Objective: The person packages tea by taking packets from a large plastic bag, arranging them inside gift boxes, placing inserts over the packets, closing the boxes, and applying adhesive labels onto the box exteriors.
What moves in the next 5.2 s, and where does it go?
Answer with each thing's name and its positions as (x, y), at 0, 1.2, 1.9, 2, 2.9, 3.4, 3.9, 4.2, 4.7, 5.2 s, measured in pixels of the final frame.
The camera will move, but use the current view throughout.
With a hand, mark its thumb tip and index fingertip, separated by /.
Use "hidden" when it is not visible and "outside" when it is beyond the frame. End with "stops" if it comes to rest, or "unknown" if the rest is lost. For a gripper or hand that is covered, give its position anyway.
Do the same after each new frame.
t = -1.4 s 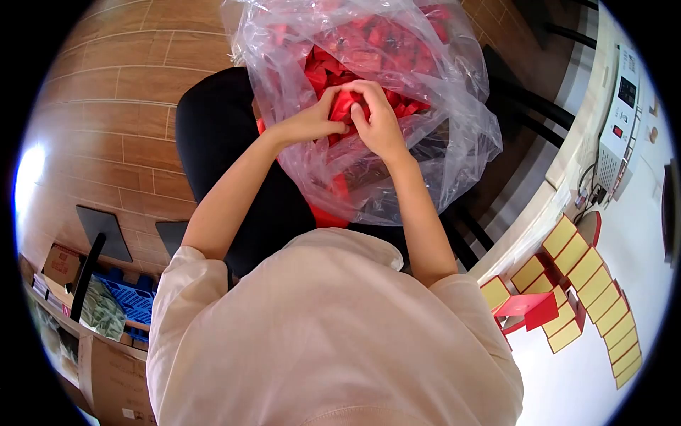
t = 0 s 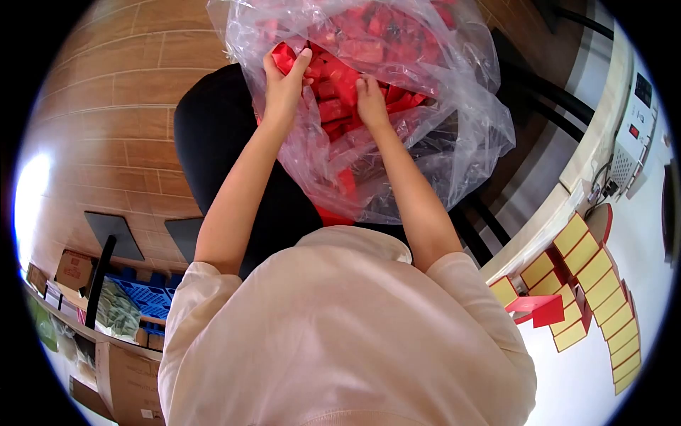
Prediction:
red and gold gift box: (518, 306) (518, 306) (518, 306) (518, 306) (518, 306) (518, 306) (518, 306) (518, 306) (493, 322) (497, 316)
bunch of red tea packets: (289, 61) (323, 72) (324, 75) (323, 76) (393, 178) (499, 355) (494, 324) (487, 319) stops
left hand: (309, 52)/(292, 53) (343, 73)/(304, 60) (349, 67)/(306, 57) (347, 67)/(304, 57) (421, 209)/(410, 140) (502, 372)/(524, 350) (503, 336)/(517, 316) (499, 324)/(508, 308) (508, 337)/(515, 329) (200, 258)/(200, 252)
right hand: (349, 85)/(347, 79) (356, 80)/(349, 75) (350, 110)/(373, 99) (351, 111)/(370, 97) (433, 182)/(431, 153) (505, 364)/(520, 354) (505, 332)/(509, 321) (502, 326)/(504, 316) (498, 317)/(498, 313) (499, 316)/(501, 307)

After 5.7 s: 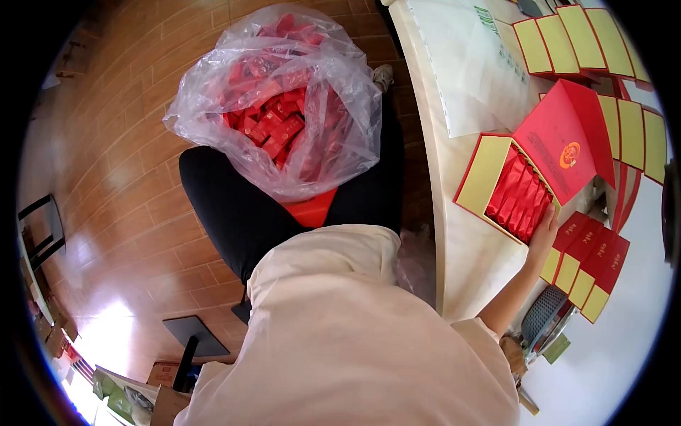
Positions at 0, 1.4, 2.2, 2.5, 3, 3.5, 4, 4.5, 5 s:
red and gold gift box: (515, 190) (478, 175) (164, 87) stops
bunch of red tea packets: hidden hidden hidden hidden hidden (253, 90) (248, 94) (237, 99) (229, 109)
large clear plastic bag of tea packets: (279, 104) (279, 104) (268, 87) (250, 94) (267, 98) stops
left hand: (246, 305)/(247, 302) (402, 159)/(404, 119) (193, 97)/(195, 95) (197, 101)/(197, 99) (206, 97)/(212, 97) (222, 95)/(224, 93) (230, 100)/(231, 89) (225, 94)/(221, 97) (225, 98)/(225, 113)
right hand: (551, 203)/(548, 201) (544, 169)/(555, 170) (228, 20)/(232, 12) (239, 66)/(250, 58) (223, 71)/(229, 71) (254, 87)/(257, 83) (255, 90)/(256, 80) (241, 79)/(244, 87) (237, 90)/(244, 80)

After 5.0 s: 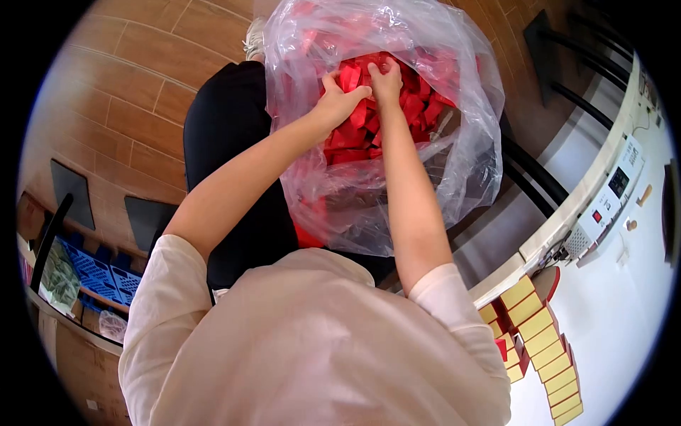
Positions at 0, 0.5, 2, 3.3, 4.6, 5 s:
bunch of red tea packets: (352, 91) (353, 88) (426, 263) (437, 381) (422, 362) (418, 357)
left hand: (371, 89)/(337, 76) (368, 81)/(334, 73) (442, 287)/(447, 236) (436, 386)/(457, 375) (436, 367)/(441, 356) (435, 359)/(441, 353)
right hand: (370, 63)/(383, 58) (379, 108)/(383, 89) (463, 275)/(469, 273) (440, 388)/(449, 380) (438, 370)/(431, 363) (433, 364)/(435, 360)

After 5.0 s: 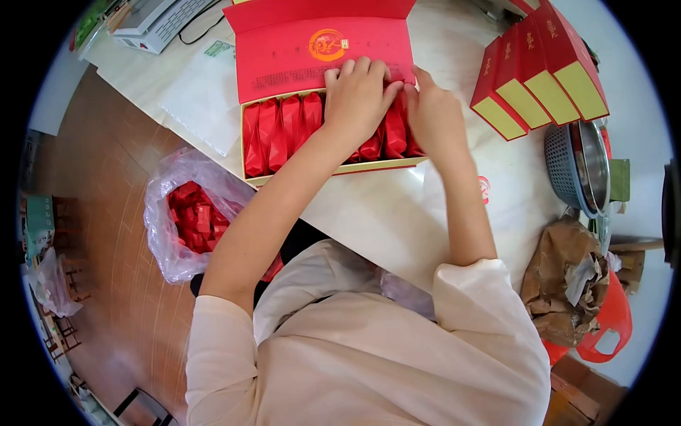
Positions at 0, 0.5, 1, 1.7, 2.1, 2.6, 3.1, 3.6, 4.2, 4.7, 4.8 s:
red and gold gift box: (332, 128) (318, 127) (292, 109) (309, 107) stops
bunch of red tea packets: (402, 128) (371, 124) hidden hidden hidden hidden hidden hidden hidden hidden hidden
bunch of red tea packets: hidden hidden hidden hidden hidden hidden hidden (190, 211) (183, 220) (171, 238) (175, 247)
left hand: (400, 87)/(381, 79) (235, 117)/(226, 101) (245, 159)/(235, 133) (170, 246)/(170, 243) (163, 242)/(163, 237) (167, 235)/(166, 230) (162, 243)/(160, 240) (162, 240)/(160, 237) (173, 226)/(178, 220) (181, 263)/(178, 256) (186, 267)/(184, 262)
right hand: (409, 89)/(414, 80) (381, 104)/(406, 76) (345, 68)/(373, 39) (183, 211)/(185, 205) (170, 215)/(172, 216) (193, 197)/(194, 197) (183, 228)/(185, 225) (187, 216)/(190, 211) (187, 227)/(186, 216) (178, 234)/(165, 228) (182, 249)/(164, 246)

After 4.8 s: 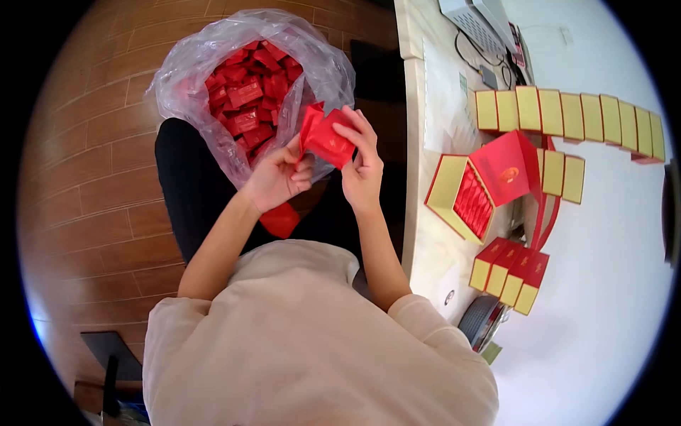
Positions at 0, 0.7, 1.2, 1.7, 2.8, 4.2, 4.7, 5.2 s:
bunch of red tea packets: (327, 135) (341, 197) (441, 222) (513, 266) (512, 228) (483, 225) (487, 222) (481, 223)
left hand: (292, 154)/(299, 149) (326, 201)/(328, 161) (418, 233)/(440, 188) (502, 220)/(506, 220) (484, 223)/(478, 221) (489, 212)/(488, 207) (485, 224)/(484, 221) (488, 217)/(482, 215)
right hand: (334, 150)/(335, 126) (364, 229)/(360, 199) (451, 246)/(476, 212) (521, 260)/(535, 264) (517, 222)/(533, 221) (493, 202)/(492, 204) (501, 210)/(501, 205) (491, 216)/(499, 208)

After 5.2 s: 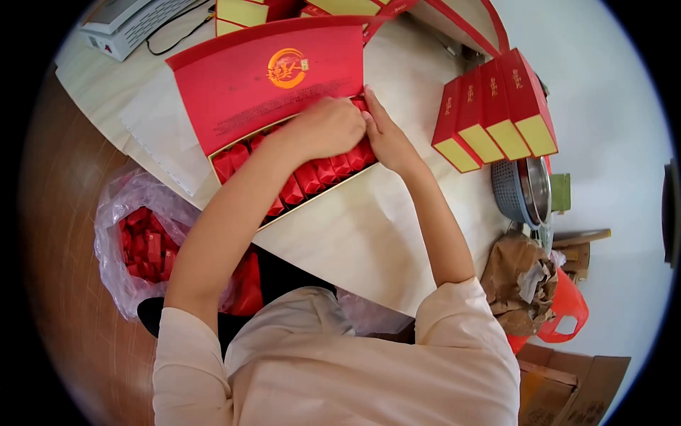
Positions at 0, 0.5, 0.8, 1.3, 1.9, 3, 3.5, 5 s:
red and gold gift box: (296, 162) (296, 162) (296, 162) (296, 162) (288, 184) (282, 189) (282, 189) (266, 189)
bunch of red tea packets: (364, 133) (367, 152) (369, 165) (369, 165) (369, 165) hidden hidden hidden
translucent insert sheet with red logo: (441, 220) (441, 220) (441, 220) (442, 223) (442, 225) (293, 189) (287, 189) hidden
left hand: (352, 126)/(347, 131) (365, 169)/(363, 116) (361, 188)/(363, 139) (345, 160)/(354, 141) (193, 193)/(200, 180) (176, 224)/(180, 210) (193, 215)/(192, 200) (274, 236)/(274, 181)
right hand: (364, 113)/(369, 87) (356, 136)/(371, 104) (386, 180)/(401, 153) (403, 235)/(427, 212) (395, 232)/(425, 214) (272, 241)/(253, 213) (248, 251)/(234, 216) (277, 109)/(262, 88)

